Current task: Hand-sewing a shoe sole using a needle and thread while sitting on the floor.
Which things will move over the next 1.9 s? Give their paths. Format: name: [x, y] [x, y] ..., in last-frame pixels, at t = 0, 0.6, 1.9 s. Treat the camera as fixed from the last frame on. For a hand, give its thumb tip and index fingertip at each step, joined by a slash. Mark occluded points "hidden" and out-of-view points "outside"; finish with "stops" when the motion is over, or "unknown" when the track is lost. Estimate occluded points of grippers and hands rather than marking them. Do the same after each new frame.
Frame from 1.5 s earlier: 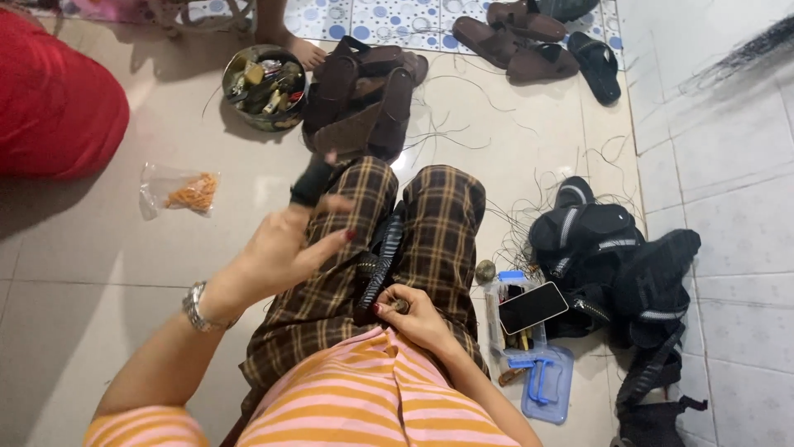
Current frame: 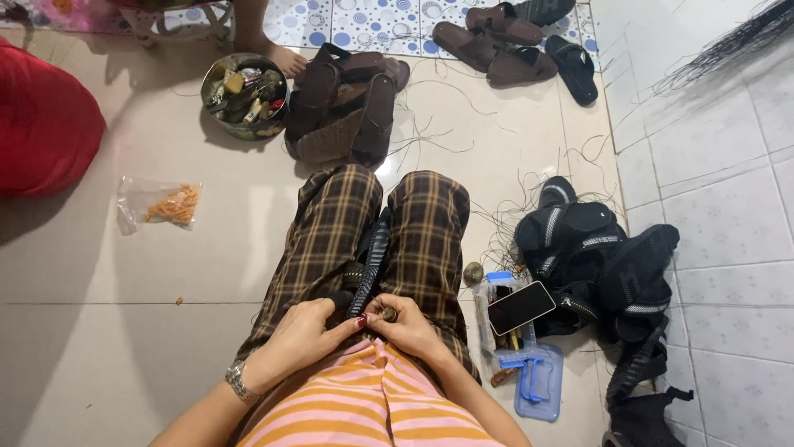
left hand: [355, 325]/[333, 324] [355, 333]/[325, 336] [338, 340]/[322, 346]

